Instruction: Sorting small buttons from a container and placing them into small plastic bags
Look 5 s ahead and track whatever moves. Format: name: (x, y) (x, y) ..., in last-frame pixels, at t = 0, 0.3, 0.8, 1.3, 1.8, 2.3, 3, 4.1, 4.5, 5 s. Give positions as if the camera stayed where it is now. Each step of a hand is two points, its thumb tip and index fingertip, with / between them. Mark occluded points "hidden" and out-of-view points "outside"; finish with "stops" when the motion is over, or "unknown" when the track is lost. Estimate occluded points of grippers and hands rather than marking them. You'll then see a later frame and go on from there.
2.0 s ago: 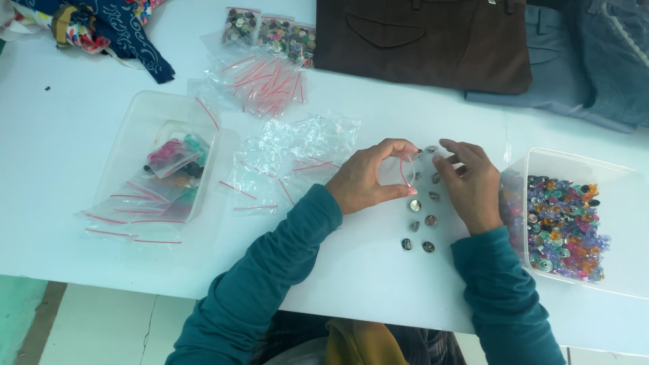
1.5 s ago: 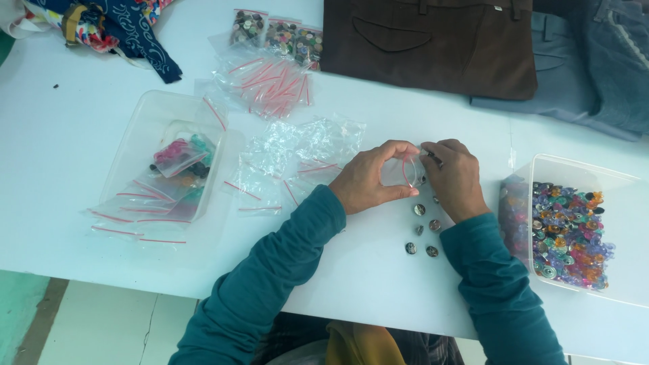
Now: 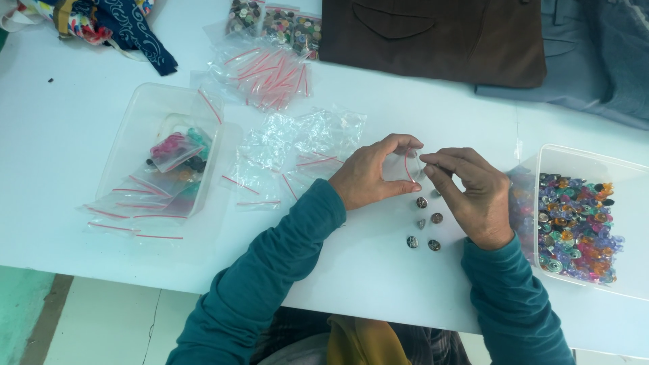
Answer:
right hand: (429, 163)/(425, 158) (450, 151)/(446, 147) (420, 169)/(426, 156) (435, 158)/(436, 147) (432, 165)/(428, 158) (433, 165)/(429, 159) (412, 204)/(412, 194) (431, 168)/(432, 162) (433, 168)/(435, 159) (423, 231)/(425, 208)

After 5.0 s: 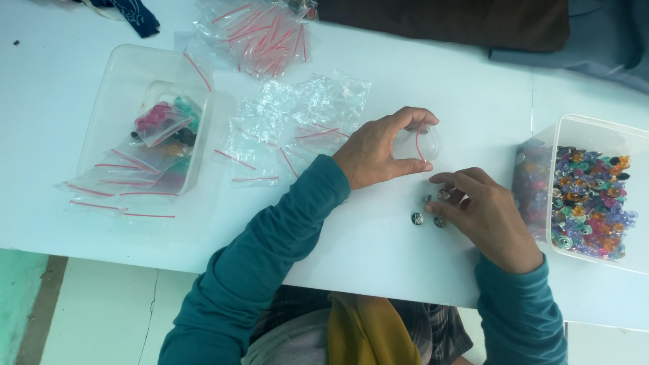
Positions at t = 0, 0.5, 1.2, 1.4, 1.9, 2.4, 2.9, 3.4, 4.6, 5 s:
round metal button: (444, 194) (459, 194) hidden hidden hidden hidden hidden hidden hidden hidden
round metal button: (439, 221) (439, 221) (439, 221) (439, 221) (439, 221) (439, 221) (439, 221) (433, 233) hidden hidden
round metal button: (417, 218) (417, 218) (417, 218) (417, 218) (417, 218) (417, 218) (417, 218) (400, 216) (442, 150) hidden
right hand: (429, 208)/(431, 183) (428, 194)/(426, 184) (440, 145)/(444, 135) (438, 148)/(442, 135) (439, 146)/(441, 134) (439, 149)/(438, 133) (424, 239)/(428, 213) (398, 223)/(396, 213) (445, 156)/(445, 138) (446, 157)/(448, 134)

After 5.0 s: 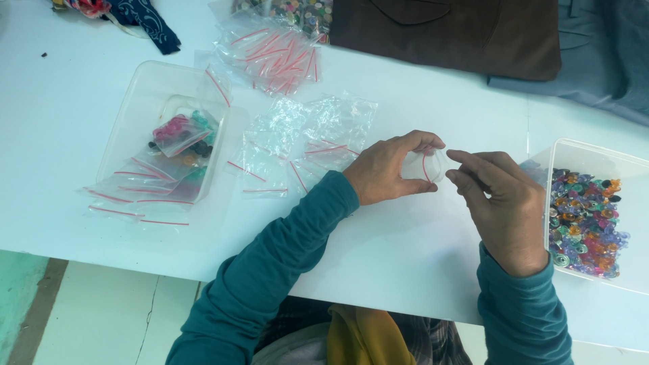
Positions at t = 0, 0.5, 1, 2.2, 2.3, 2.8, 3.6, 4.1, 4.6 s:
small clear zip bag for metal buttons: (422, 165) (424, 168) (444, 172) (442, 152) (442, 146) (440, 150) (444, 151) (445, 157) (447, 146)
left hand: (436, 192)/(441, 149) (437, 194)/(444, 152) (427, 149)/(435, 139) (428, 182)/(425, 161) (427, 181)/(421, 165) (431, 166)/(427, 161) (425, 154)/(425, 154) (429, 160)/(424, 161) (434, 168)/(427, 167)
right hand: (451, 174)/(454, 152) (471, 175)/(445, 162) (445, 171)/(456, 166) (431, 163)/(434, 155) (437, 160)/(440, 155) (442, 156)/(434, 158) (428, 162)/(429, 162) (427, 162)/(431, 162) (443, 154)/(443, 160)

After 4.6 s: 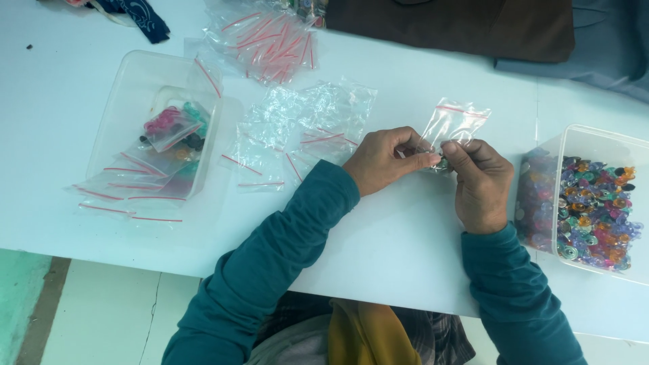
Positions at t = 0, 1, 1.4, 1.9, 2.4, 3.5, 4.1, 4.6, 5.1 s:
small clear zip bag for metal buttons: (449, 135) (444, 132) (447, 136) (450, 145) (454, 155) (456, 138) (450, 150) stops
left hand: (435, 158)/(428, 157) (433, 149)/(425, 152) (434, 156)/(425, 159) (433, 162)/(427, 163) (436, 171)/(430, 169) (438, 155)/(436, 156) (442, 157)/(437, 156) (439, 146)/(435, 145) (436, 140)/(435, 134)
right hand: (444, 143)/(445, 149) (452, 143)/(452, 147) (451, 143)/(457, 151) (457, 143)/(459, 142) (432, 154)/(436, 150) (459, 144)/(457, 144) (455, 142)/(460, 146) (455, 144)/(457, 152) (469, 140)/(466, 147)

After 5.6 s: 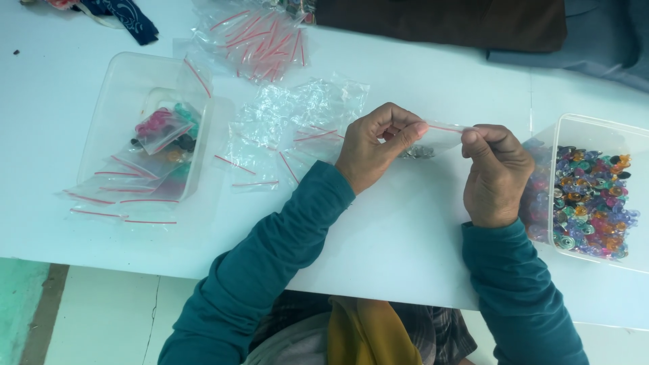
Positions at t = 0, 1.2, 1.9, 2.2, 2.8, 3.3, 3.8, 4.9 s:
small clear zip bag for metal buttons: (434, 141) (440, 152) (437, 159) (423, 159) (402, 165) (248, 159) (125, 129) (75, 132)
left hand: (424, 130)/(422, 126) (433, 148)/(432, 143) (434, 151)/(433, 151) (422, 132)/(420, 133) (395, 164)/(390, 162) (211, 143)/(191, 104) (153, 133)/(171, 132) (98, 152)/(110, 147)
right hand: (468, 131)/(469, 136) (447, 143)/(447, 143) (413, 161)/(421, 158) (395, 176)/(399, 171) (400, 169)/(392, 160) (273, 148)/(276, 142) (138, 103)/(152, 97) (74, 113)/(78, 106)

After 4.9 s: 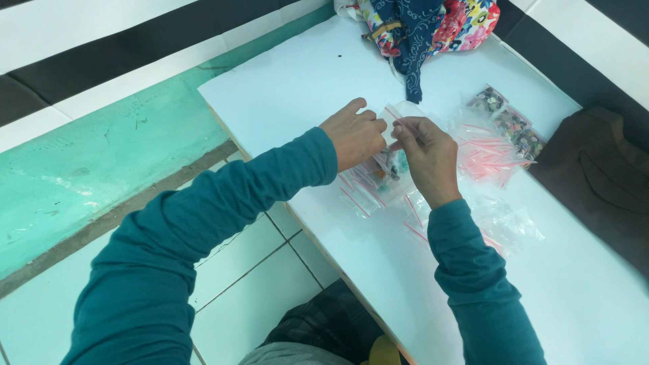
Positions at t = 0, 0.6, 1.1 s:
small clear zip bag for metal buttons: (391, 137) (394, 150) (394, 150)
zip bag of pink buttons: hidden (375, 154) (373, 168)
left hand: (361, 146)/(369, 148) (356, 146)/(366, 150) (367, 163)/(375, 164)
right hand: (398, 128)/(396, 123) (442, 145)/(460, 128) (406, 169)/(406, 156)

